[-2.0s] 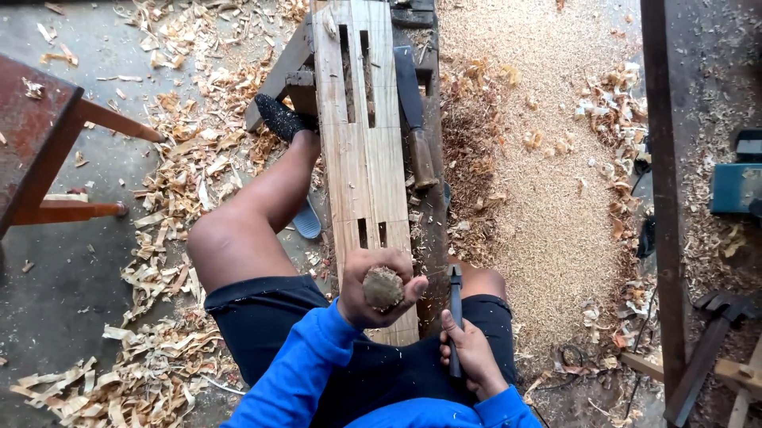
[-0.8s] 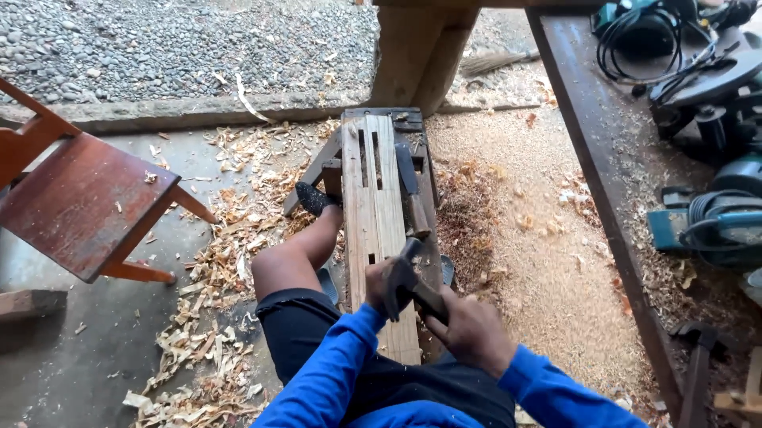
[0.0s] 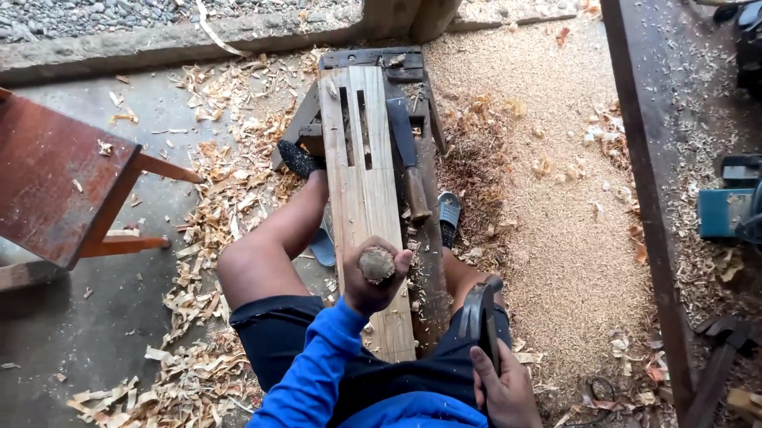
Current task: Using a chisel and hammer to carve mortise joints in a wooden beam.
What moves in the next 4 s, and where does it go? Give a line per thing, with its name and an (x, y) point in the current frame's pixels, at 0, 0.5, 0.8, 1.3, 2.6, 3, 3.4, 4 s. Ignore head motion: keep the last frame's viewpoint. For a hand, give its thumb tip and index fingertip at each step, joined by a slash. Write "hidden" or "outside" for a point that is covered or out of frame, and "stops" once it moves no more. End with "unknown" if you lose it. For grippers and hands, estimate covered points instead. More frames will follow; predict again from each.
narrow wooden-handled chisel: (376, 265) (399, 285) (396, 279) (381, 218) (379, 195) (410, 319) (355, 270) (398, 259)
black-handled claw hammer: (486, 333) (595, 334) (441, 327) (465, 305) (429, 48) (431, 198) (472, 318) (506, 315)
left hand: (408, 254)/(395, 258) (428, 278)/(415, 276) (419, 265)/(406, 259) (409, 217)/(392, 214) (396, 174)/(389, 180) (424, 306)/(410, 304) (387, 257)/(373, 262) (419, 255)/(407, 253)
right hand: (476, 349)/(473, 359) (536, 364)/(520, 335) (446, 352)/(455, 333) (460, 327)/(457, 334) (410, 77)/(418, 95) (417, 207)/(432, 221) (464, 310)/(460, 325) (489, 332)/(478, 326)

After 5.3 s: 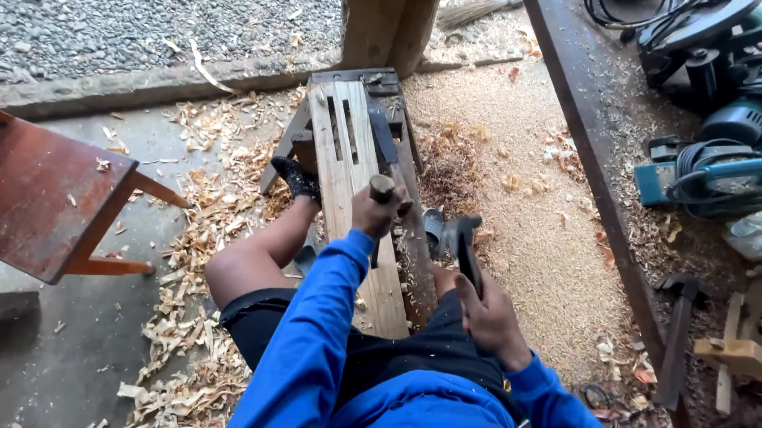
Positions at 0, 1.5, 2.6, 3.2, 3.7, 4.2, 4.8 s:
narrow wooden-handled chisel: (379, 212) (398, 185) (371, 309) (388, 307) (414, 281) (390, 298) (386, 298)
black-handled claw hammer: (469, 267) (475, 316) (472, 324) (471, 327) (473, 323) (468, 328) outside
left hand: (405, 194)/(399, 199) (438, 264)/(442, 268) (400, 318)/(388, 318) (400, 338)/(414, 335) (425, 332)/(445, 330) (403, 331)/(420, 320) (408, 330)/(408, 321)
right hand: (457, 281)/(460, 288) (476, 309)/(465, 325) (472, 309)/(461, 325) (473, 310)/(460, 327) (477, 309)/(463, 325) (472, 312)/(458, 329) (450, 401)/(456, 374)

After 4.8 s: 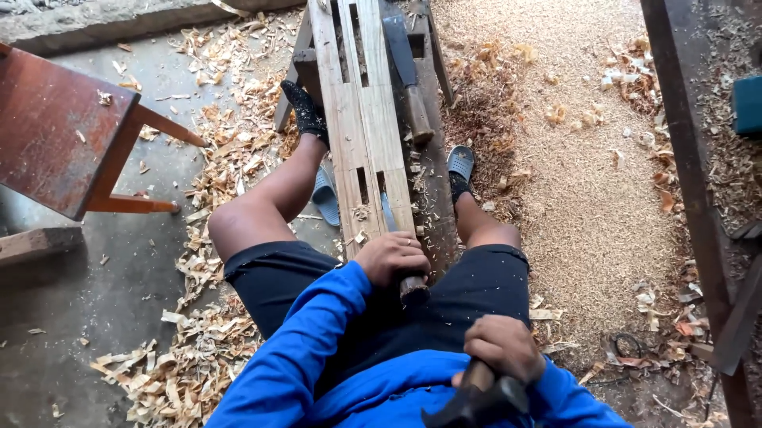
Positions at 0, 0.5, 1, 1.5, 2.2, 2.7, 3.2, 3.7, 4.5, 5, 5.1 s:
narrow wooden-handled chisel: (399, 247) (399, 243) (403, 239) (401, 258) (401, 244) (406, 86) (378, 145) (383, 162) (391, 163) (376, 131) (363, 121)
black-handled claw hammer: (479, 383) (437, 304) (438, 293) (470, 322) (472, 331) (503, 275) (479, 259) (483, 206) (423, 163) (469, 237) (469, 225)
left hand: (421, 281)/(421, 271) (418, 271)/(425, 266) (415, 235)/(411, 232) (419, 292)/(421, 283) (415, 276)/(422, 269) (425, 95)/(411, 65) (406, 139)/(393, 131) (408, 154)/(394, 148) (414, 170)/(406, 157) (399, 127)/(382, 118) (391, 99)/(384, 98)
right hand: (461, 353)/(468, 326) (441, 345)/(450, 322) (441, 305)/(451, 294) (454, 335)/(468, 332) (446, 347)/(458, 328) (497, 292)/(485, 307) (482, 272)/(464, 282) (488, 238)/(465, 232) (420, 185)/(442, 184) (467, 241)/(463, 261) (470, 234)/(462, 253)

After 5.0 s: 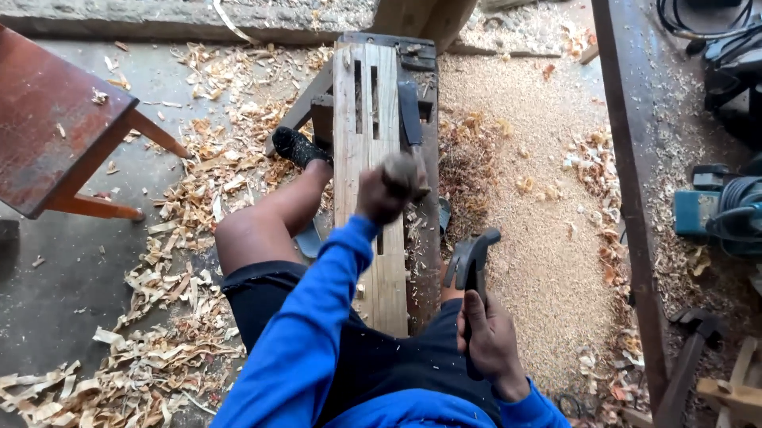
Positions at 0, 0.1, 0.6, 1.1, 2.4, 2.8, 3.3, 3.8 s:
narrow wooden-handled chisel: (398, 176) (383, 163) (403, 177) (405, 191) (403, 159) (377, 146) (400, 179) (403, 190)
black-handled claw hammer: (474, 289) (478, 279) (517, 252) (538, 226) (486, 291) (491, 284) (478, 289) (672, 250)
left hand: (421, 176)/(406, 165) (414, 147)/(406, 145) (430, 179)/(420, 178) (427, 194)/(419, 191) (421, 149)/(413, 149) (409, 127)/(400, 147) (423, 171)/(411, 175) (427, 191)/(414, 182)
right hand: (474, 294)/(464, 311) (479, 288)/(467, 304) (525, 273)/(494, 279) (543, 266)/(509, 256) (486, 294)/(475, 315) (499, 286)/(480, 305) (483, 293)/(465, 310) (657, 269)/(589, 227)

